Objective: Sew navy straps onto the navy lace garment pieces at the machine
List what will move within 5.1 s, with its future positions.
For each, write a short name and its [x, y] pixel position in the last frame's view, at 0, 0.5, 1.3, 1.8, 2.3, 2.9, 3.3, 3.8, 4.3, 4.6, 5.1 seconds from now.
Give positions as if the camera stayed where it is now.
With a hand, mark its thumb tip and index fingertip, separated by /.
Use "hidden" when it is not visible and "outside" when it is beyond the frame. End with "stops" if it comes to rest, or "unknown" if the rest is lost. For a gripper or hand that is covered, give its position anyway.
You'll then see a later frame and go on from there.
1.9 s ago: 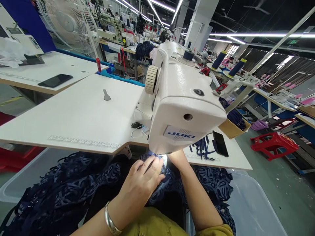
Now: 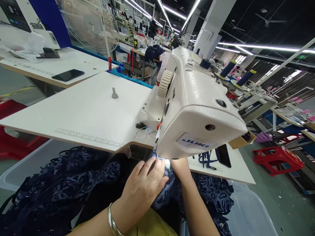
navy lace garment piece: [166, 186] [167, 188] [160, 189] [167, 184] [168, 184] [174, 178] [175, 178] [163, 166] [162, 165] stops
left hand: [167, 175]/[166, 163] [166, 176]/[171, 165] [153, 178]/[163, 166] [164, 177]/[171, 165] [165, 177]/[171, 165] [166, 179]/[168, 164] [173, 192]/[170, 165] [156, 181]/[168, 173] [154, 180]/[167, 170] [152, 177]/[165, 168] [152, 178]/[165, 166]
right hand: [167, 150]/[165, 143] [171, 174]/[167, 178] [166, 167]/[161, 161] [171, 161]/[172, 161] [172, 160]/[172, 160] [187, 173]/[188, 182] [194, 173]/[194, 178] [173, 162]/[173, 155] [173, 164]/[168, 160] [172, 160]/[167, 163] [172, 158]/[166, 161]

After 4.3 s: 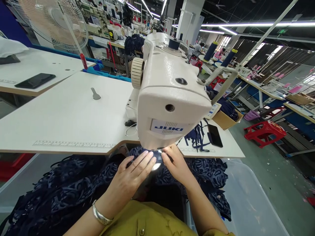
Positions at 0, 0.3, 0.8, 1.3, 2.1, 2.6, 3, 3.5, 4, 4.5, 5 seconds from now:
navy lace garment piece: [153, 157] [153, 157] [152, 157] [152, 156] [152, 156] [151, 193] [167, 193] [188, 178] [165, 180] [149, 185] [155, 189]
left hand: [145, 173]/[158, 161] [143, 171]/[155, 160] [144, 172]/[155, 158] [144, 171]/[155, 158] [143, 171]/[154, 159] [146, 207]/[151, 188] [135, 183]/[122, 197] [63, 178]/[63, 182] [118, 160]/[121, 164] [146, 176]/[147, 178] [147, 179]/[150, 173]
right hand: [164, 155]/[158, 151] [162, 151]/[158, 155] [162, 149]/[157, 153] [162, 149]/[158, 155] [164, 149]/[160, 147] [150, 205]/[157, 210] [213, 160]/[209, 160] [220, 147]/[221, 147] [170, 166]/[169, 162] [153, 173]/[149, 170] [160, 174]/[151, 164]

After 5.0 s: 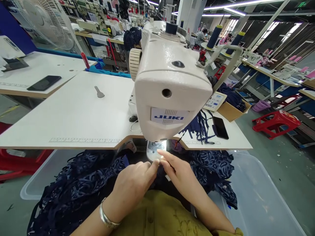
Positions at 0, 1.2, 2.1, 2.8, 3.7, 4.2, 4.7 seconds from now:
navy lace garment piece: [160, 178] [158, 174] [161, 180] [163, 181] [157, 155] [160, 156] [158, 151]
left hand: [153, 170]/[155, 164] [152, 171]/[154, 164] [158, 176]/[160, 174] [160, 175]/[163, 174] [153, 168]/[164, 157] [156, 164]/[165, 156] [160, 160]/[164, 150]
right hand: [164, 164]/[155, 155] [163, 168]/[162, 169] [163, 173]/[162, 174] [168, 175]/[164, 181] [161, 149]/[164, 145] [165, 140]/[164, 141] [163, 135]/[162, 139]

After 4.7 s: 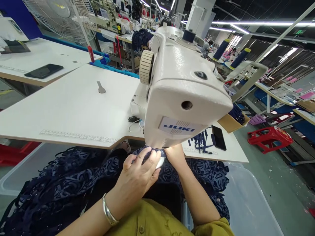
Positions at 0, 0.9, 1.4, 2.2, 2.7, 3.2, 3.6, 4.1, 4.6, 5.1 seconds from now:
navy lace garment piece: [157, 157] [156, 157] [146, 157] [132, 176] [182, 179] hidden hidden hidden hidden hidden
navy lace garment piece: hidden hidden hidden hidden [102, 173] [132, 187] [125, 198] [158, 215] [162, 172] [162, 160]
left hand: [158, 167]/[162, 157] [158, 166]/[160, 154] [157, 170]/[162, 156] [98, 167]/[100, 160] [104, 183]/[101, 187] [117, 172]/[123, 167] [120, 197]/[127, 189] [153, 208]/[163, 198] [149, 174]/[159, 165] [151, 171]/[159, 161]
right hand: [163, 141]/[161, 144] [162, 142]/[156, 137] [161, 143]/[156, 140] [178, 183]/[178, 186] [162, 170]/[162, 170] [141, 190]/[140, 189] [123, 203]/[123, 190] [161, 203]/[159, 194] [162, 156]/[167, 163] [169, 156]/[170, 150]

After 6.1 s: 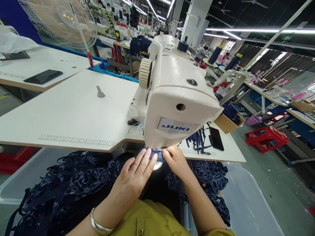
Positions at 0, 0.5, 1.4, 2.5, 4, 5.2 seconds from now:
navy lace garment piece: [157, 157] [157, 157] [158, 158] [161, 181] [164, 174] [164, 172]
navy strap: hidden hidden hidden hidden [184, 134] [176, 155]
left hand: [148, 171]/[157, 157] [147, 169]/[156, 156] [152, 169]/[157, 157] [149, 174]/[161, 164] [147, 170]/[161, 158] [154, 173]/[163, 165]
right hand: [164, 149]/[162, 156] [164, 149]/[162, 157] [167, 156]/[165, 155] [165, 152]/[165, 153] [188, 129]/[187, 131] [176, 144]/[169, 147]

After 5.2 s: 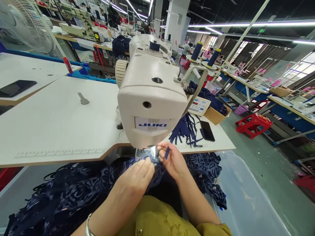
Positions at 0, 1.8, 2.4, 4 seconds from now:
navy lace garment piece: [155, 170] [153, 161] [156, 164] [156, 165]
navy strap: [166, 153] hidden [155, 152] [154, 151]
left hand: [145, 173]/[154, 164] [150, 168]/[153, 156] [149, 167]/[153, 155] [154, 165]/[154, 154]

